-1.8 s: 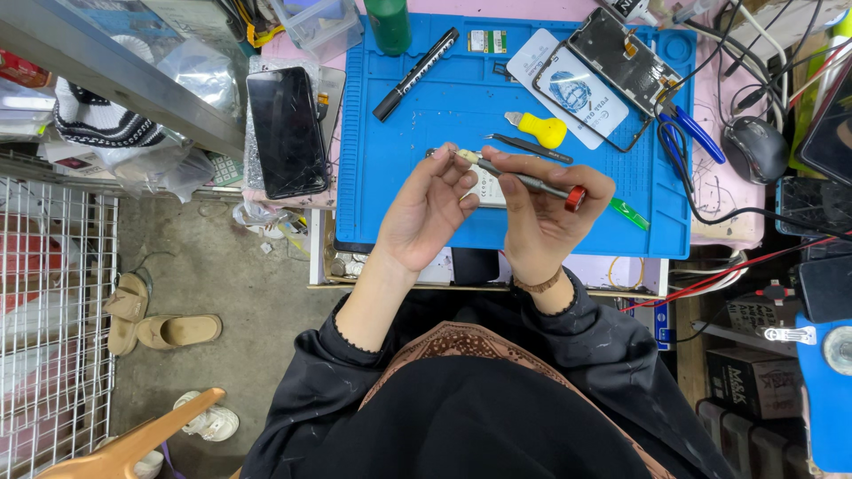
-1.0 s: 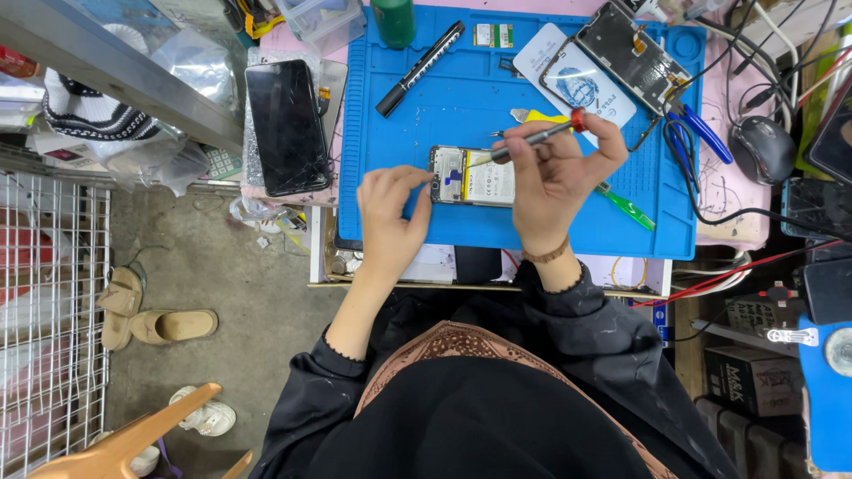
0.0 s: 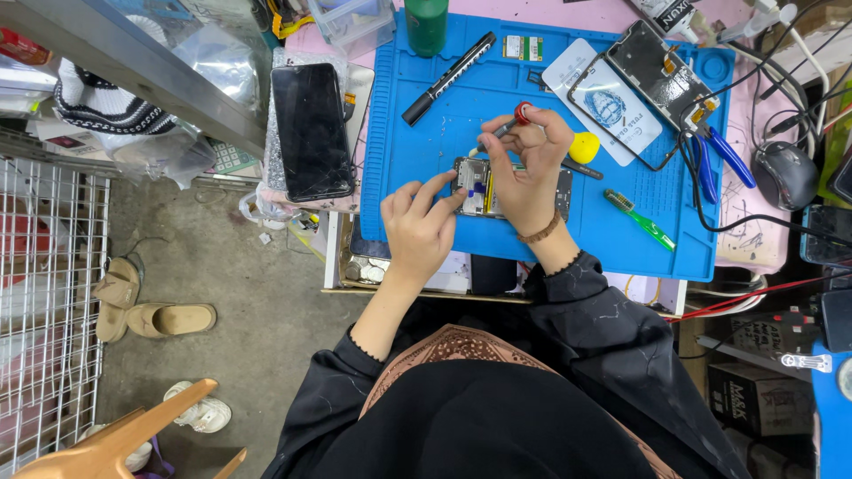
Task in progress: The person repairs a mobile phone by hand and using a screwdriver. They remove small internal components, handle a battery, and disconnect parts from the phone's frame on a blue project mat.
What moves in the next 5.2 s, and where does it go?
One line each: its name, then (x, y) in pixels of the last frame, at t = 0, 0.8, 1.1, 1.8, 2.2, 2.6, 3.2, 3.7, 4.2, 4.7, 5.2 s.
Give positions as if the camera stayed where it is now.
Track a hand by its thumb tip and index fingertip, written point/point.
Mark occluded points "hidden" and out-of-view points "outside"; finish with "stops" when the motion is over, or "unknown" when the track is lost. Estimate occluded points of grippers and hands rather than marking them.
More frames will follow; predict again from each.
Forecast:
precision screwdriver with red cap: (499, 133) (476, 130) (482, 130) (466, 137) (476, 128) (478, 135) (493, 137) (570, 143) (598, 168) (581, 182) (573, 199)
left hand: (452, 206)/(465, 190) (444, 200)/(459, 186) (475, 162)/(468, 144) (469, 158)/(473, 141) (472, 152)/(472, 141) (478, 201)/(457, 124) (481, 200)/(447, 107) (446, 133)/(443, 129) (456, 133)/(449, 133) (468, 154)/(457, 130) (481, 168)/(477, 148)
right hand: (487, 141)/(528, 111) (477, 144)/(491, 116) (462, 140)/(487, 111) (469, 160)/(475, 128) (466, 150)/(484, 114) (473, 149)/(484, 126) (475, 146)/(503, 124) (567, 140)/(624, 114) (592, 163)/(649, 148) (576, 184)/(645, 171) (557, 201)/(632, 205)

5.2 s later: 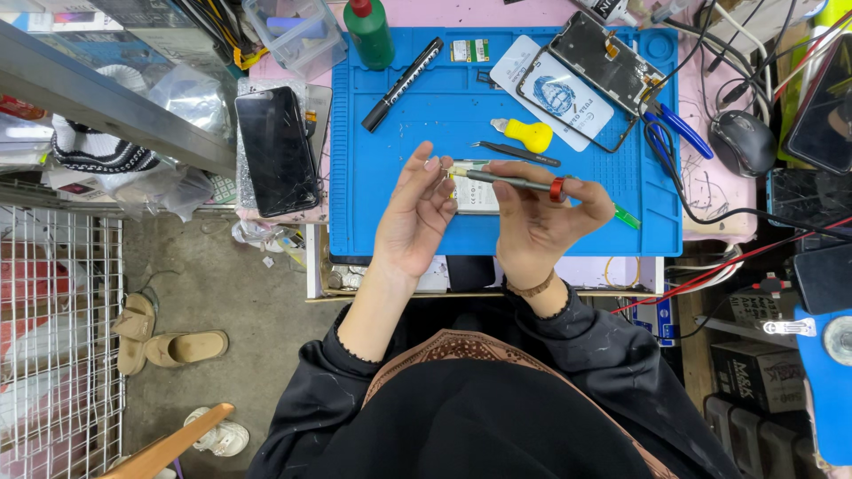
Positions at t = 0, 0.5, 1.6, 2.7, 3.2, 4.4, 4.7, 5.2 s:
precision screwdriver with red cap: (509, 181) (493, 197) (446, 133) (419, 128) (420, 125) (435, 134) (439, 128) (465, 120)
left hand: (430, 165)/(428, 146) (428, 170)/(424, 163) (415, 192)/(418, 171) (413, 176)/(404, 153) (421, 163)/(412, 133) (380, 158)/(380, 144) (389, 145)/(387, 138) (399, 136)/(394, 137)
right hand: (497, 186)/(560, 180) (480, 201)/(538, 209) (441, 143)/(467, 108) (402, 142)/(412, 105) (407, 129)/(414, 102) (426, 135)/(444, 109) (432, 145)/(462, 101) (460, 126)/(499, 87)

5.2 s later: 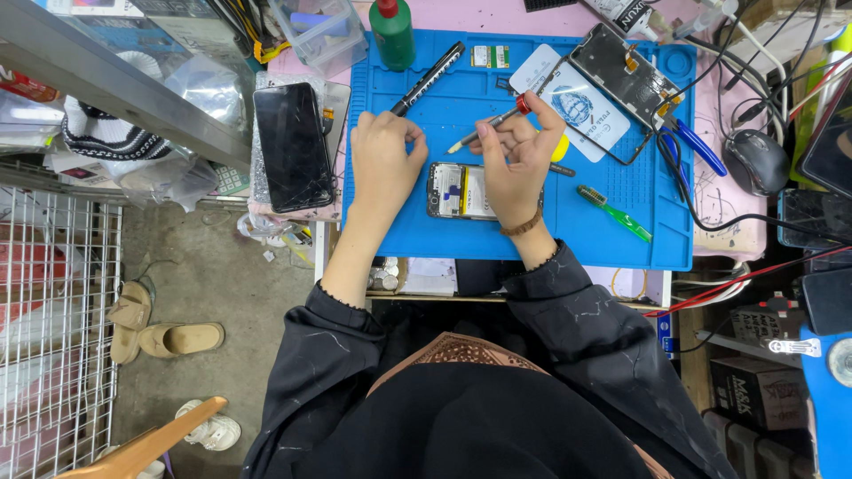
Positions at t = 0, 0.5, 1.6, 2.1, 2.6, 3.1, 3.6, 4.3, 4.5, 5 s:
precision screwdriver with red cap: (489, 126) (492, 124) (489, 124) (486, 126) (493, 124) (469, 165) (457, 171) (430, 188) (437, 187) (438, 182)
left hand: (420, 138)/(415, 139) (438, 151)/(425, 140) (437, 160)/(420, 154) (439, 163)/(419, 156) (431, 155)/(421, 148) (443, 172)/(434, 151) (447, 172)/(437, 153) (444, 170)/(435, 153) (436, 162)/(430, 151) (421, 196)/(414, 172)
right hand: (482, 132)/(525, 97) (488, 125)/(533, 89) (489, 125)/(533, 86) (486, 129)/(525, 89) (492, 124)/(535, 84) (468, 177)/(496, 131) (450, 190)/(467, 152) (441, 209)/(433, 179) (430, 208)/(428, 173) (421, 191)/(432, 161)

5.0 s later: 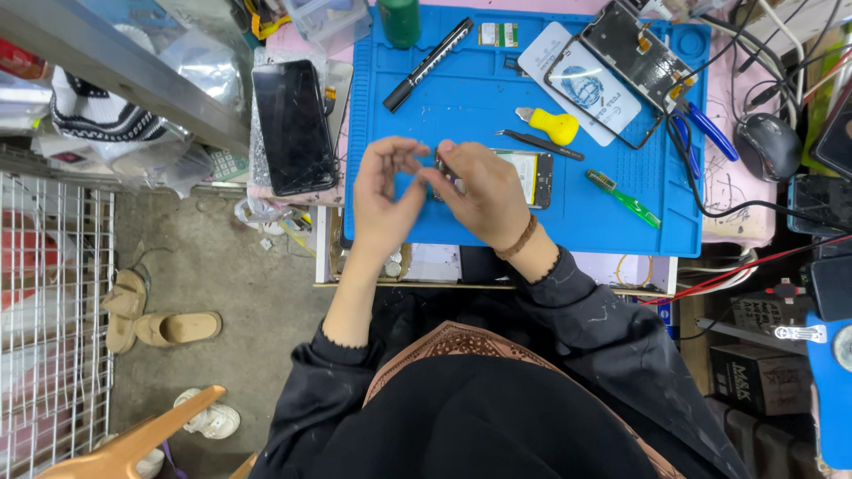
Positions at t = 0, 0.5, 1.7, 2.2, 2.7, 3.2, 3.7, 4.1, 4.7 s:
precision screwdriver with red cap: (443, 165) (439, 181) (446, 188) (531, 153) (557, 161) (560, 160) (564, 163) stops
opened phone with exposed battery: (513, 173) (513, 173) (513, 173) (513, 173) (506, 173) (502, 169) (502, 173) (499, 177) (495, 180)
left hand: (426, 180)/(418, 155) (434, 202)/(442, 177) (437, 204)/(434, 180) (437, 203)/(433, 190) (455, 213)/(443, 140) (454, 214)/(442, 141) (446, 210)/(449, 137) (439, 209)/(447, 136) (439, 213)/(447, 140)
right hand: (426, 175)/(438, 143) (442, 185)/(440, 170) (442, 203)/(448, 179) (524, 152)/(579, 127) (556, 155)/(602, 127) (559, 154)/(602, 122) (566, 156)/(610, 124) stops

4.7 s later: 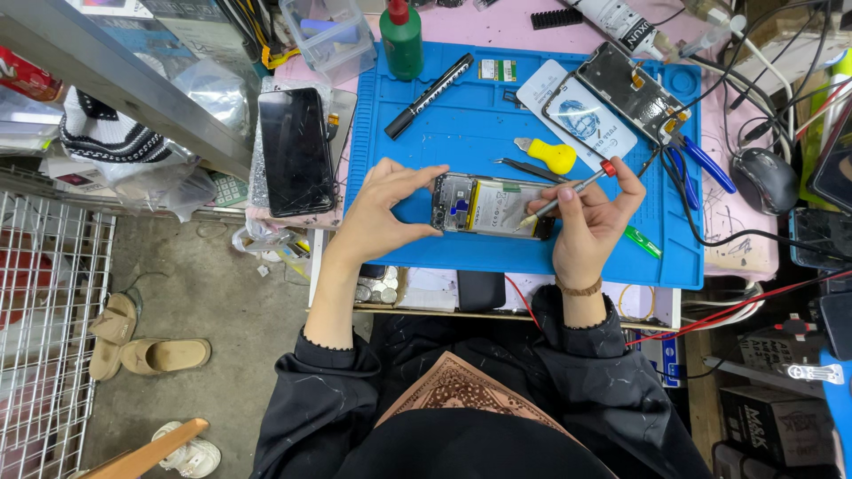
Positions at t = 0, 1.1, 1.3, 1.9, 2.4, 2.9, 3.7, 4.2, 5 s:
precision screwdriver with red cap: (567, 194) (565, 191) (563, 187) (534, 175) (533, 173) (533, 174) stops
left hand: (437, 239)/(446, 167) (431, 177)/(429, 171) (445, 166)/(441, 162) (457, 181)/(457, 182) (459, 180)/(458, 181) (461, 179)/(459, 178) (457, 174)/(458, 177) stops
right hand: (566, 188)/(610, 159) (562, 186)/(609, 156) (560, 182)/(606, 160) (544, 174)/(590, 157) (541, 172)/(586, 151) (533, 175)/(587, 151) (528, 175)/(577, 153) (532, 174)/(584, 156) (534, 178)/(584, 161)

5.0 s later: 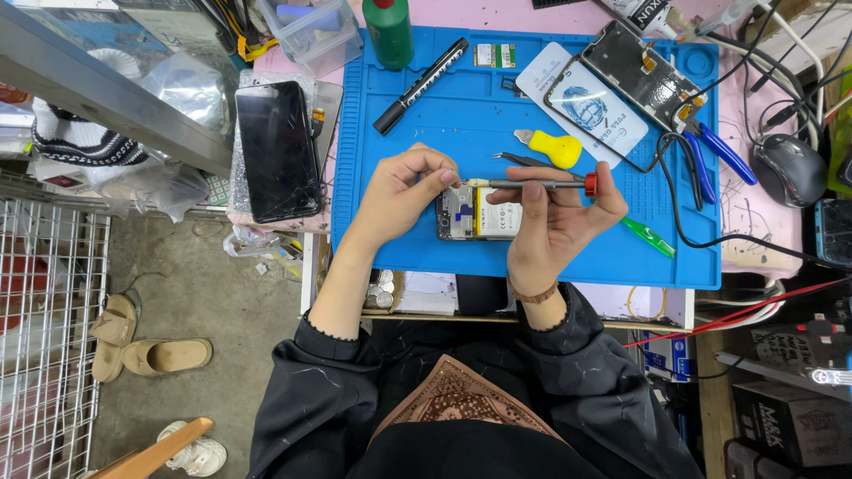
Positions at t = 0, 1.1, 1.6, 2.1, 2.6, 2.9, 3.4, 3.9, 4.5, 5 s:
precision screwdriver with red cap: (528, 185) (531, 192) (539, 154) (521, 151) (513, 156) (490, 155) (485, 152) (484, 151) (494, 145) (482, 148)
left hand: (452, 174)/(454, 178) (454, 174)/(458, 179) (461, 187)/(460, 161) (466, 199)/(469, 154) (465, 198)/(468, 154) (461, 196)/(465, 155) (468, 187)/(466, 160) (475, 179)/(477, 167) (474, 179)/(465, 166) (474, 181)/(466, 167)
right hand: (535, 184)/(588, 167) (535, 192)/(593, 181) (536, 156)/(590, 124) (513, 157)/(557, 119) (503, 161)/(540, 125) (496, 162)/(510, 116) (471, 154)/(488, 124) (476, 154)/(488, 132) (471, 150)/(495, 127) (471, 156)/(480, 131)

